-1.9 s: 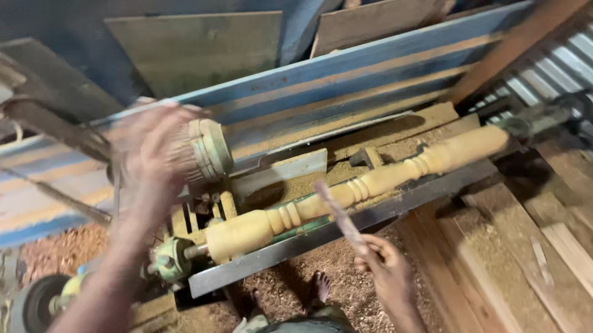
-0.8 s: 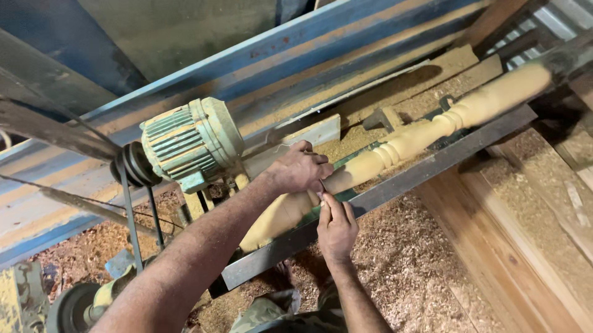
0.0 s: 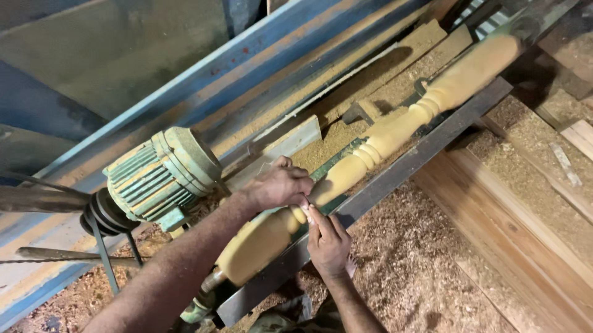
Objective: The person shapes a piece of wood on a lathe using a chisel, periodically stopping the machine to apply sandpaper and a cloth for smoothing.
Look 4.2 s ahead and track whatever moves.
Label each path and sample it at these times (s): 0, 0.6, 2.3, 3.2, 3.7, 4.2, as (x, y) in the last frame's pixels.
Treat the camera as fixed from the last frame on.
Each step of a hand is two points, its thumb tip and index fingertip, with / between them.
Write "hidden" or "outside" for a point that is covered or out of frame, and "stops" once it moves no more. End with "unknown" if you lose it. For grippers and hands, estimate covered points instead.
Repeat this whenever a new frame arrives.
narrow strip of sandpaper: (306, 206) (305, 208) (371, 182) (361, 209) (355, 224) (326, 234)
right hand: (314, 217)/(313, 205) (311, 216)/(313, 206) (385, 179)/(378, 184) unknown

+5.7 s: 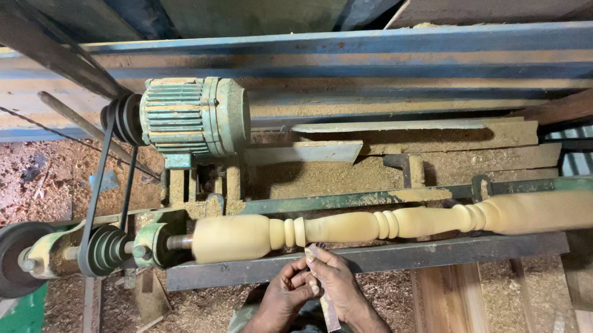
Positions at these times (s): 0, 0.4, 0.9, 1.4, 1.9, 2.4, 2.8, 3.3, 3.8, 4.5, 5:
left hand: (314, 287)/(312, 262) (313, 290)/(311, 262) (314, 289)/(313, 258) (312, 286)/(311, 259) (317, 284)/(319, 250) (311, 292)/(312, 259) (313, 294)/(315, 260) (316, 292)/(322, 260) (315, 303)/(317, 266) (313, 294)/(319, 266) (309, 303)/(313, 278)
right hand: (310, 259)/(303, 259) (313, 258)/(305, 255) (316, 258)/(309, 250) (315, 255)/(308, 249) (322, 253)/(317, 249) (315, 258)/(309, 253) (319, 258)/(311, 258) (329, 260)/(324, 252) (320, 263)/(313, 266) (328, 261)/(320, 257) (316, 266)/(309, 266)

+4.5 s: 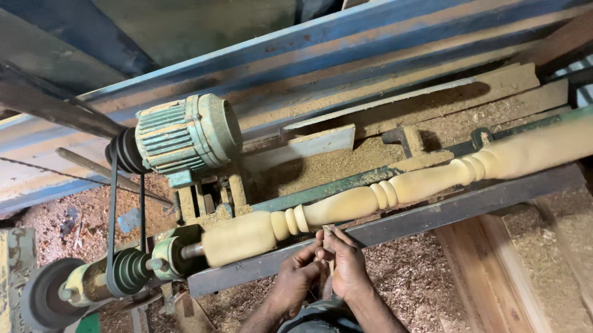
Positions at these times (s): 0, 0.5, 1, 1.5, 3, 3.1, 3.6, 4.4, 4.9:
narrow strip of sandpaper: (329, 265) (323, 269) (323, 270) (330, 266) (343, 259) (354, 266) (343, 213) (333, 196) (347, 185)
left hand: (321, 266)/(322, 240) (317, 274)/(318, 251) (320, 273)/(318, 257) (323, 270)/(324, 247) (335, 273)/(343, 253) (344, 277)/(351, 257) (324, 189)/(328, 192) (329, 185)/(325, 175) (344, 169)/(343, 162)
right hand: (329, 232)/(321, 231) (317, 238)/(311, 240) (310, 239)/(305, 248) (328, 235)/(320, 235) (340, 238)/(332, 231) (350, 245)/(339, 231) (353, 239)/(355, 220) (340, 222)/(341, 209) (358, 216)/(353, 196)

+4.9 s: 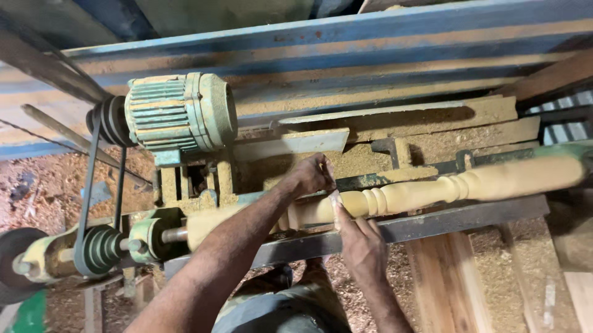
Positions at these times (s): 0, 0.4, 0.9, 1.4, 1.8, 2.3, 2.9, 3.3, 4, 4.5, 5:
narrow strip of sandpaper: (334, 192) (330, 181) (310, 184) (316, 186) (322, 185) (337, 189) (350, 193) (328, 194) (316, 192) (336, 193) (353, 194)
left hand: (333, 176)/(332, 169) (330, 175)/(331, 169) (312, 176)/(311, 171) (318, 173)/(316, 175) (323, 177)/(324, 175) (339, 171)/(338, 172) (346, 177)/(349, 177) (332, 179)/(330, 179) (320, 184)/(320, 180) (338, 183)/(336, 182) (350, 178)/(349, 179)
right hand: (341, 225)/(340, 205) (334, 225)/(330, 198) (308, 224)/(304, 197) (313, 222)/(309, 195) (321, 221)/(316, 195) (337, 222)/(335, 196) (352, 224)/(349, 198) (337, 221)/(326, 201) (323, 219)/(313, 199) (341, 223)/(332, 199) (356, 225)/(351, 199)

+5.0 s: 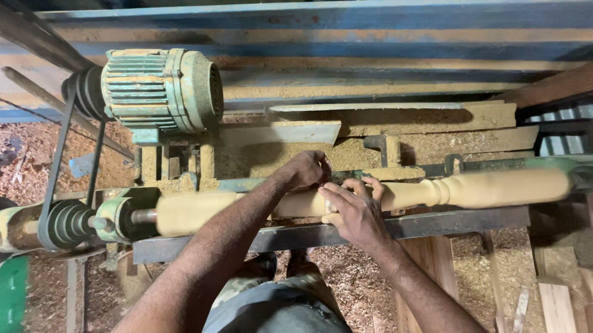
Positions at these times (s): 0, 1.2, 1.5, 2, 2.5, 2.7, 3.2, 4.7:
narrow strip of sandpaper: (327, 187) (290, 184) (298, 193) (320, 198) (337, 194) (358, 201) (374, 186) (337, 209)
left hand: (328, 170)/(327, 172) (296, 173)/(297, 171) (303, 175)/(306, 172) (322, 173)/(322, 176) (333, 174)/(336, 169) (353, 174)/(355, 163) (367, 182)/(368, 181) (324, 160)/(345, 191)
right hand: (325, 219)/(323, 192) (292, 208)/(284, 187) (296, 214)/(297, 178) (318, 221)/(321, 184) (335, 220)/(341, 180) (385, 200)/(402, 168) (389, 197)/(390, 176) (329, 220)/(341, 212)

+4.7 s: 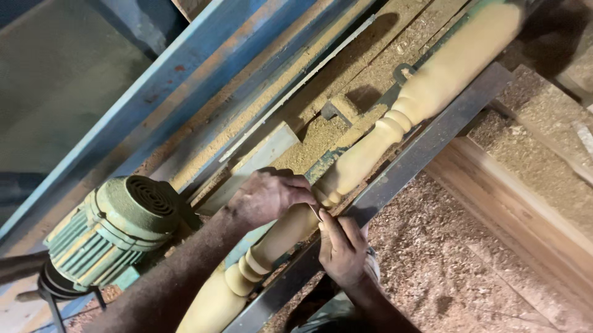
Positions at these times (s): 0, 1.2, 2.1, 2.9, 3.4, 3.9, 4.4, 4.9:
narrow strip of sandpaper: (315, 211) (313, 208) (313, 209) (310, 210) (310, 207) (314, 215) (317, 204) (325, 204)
left hand: (259, 190)/(308, 191) (291, 211)/(305, 206) (289, 211)/(306, 206) (295, 212)/(306, 209) (283, 207)/(308, 202) (298, 218)/(315, 211) (293, 200)/(318, 197) (308, 203)/(324, 199)

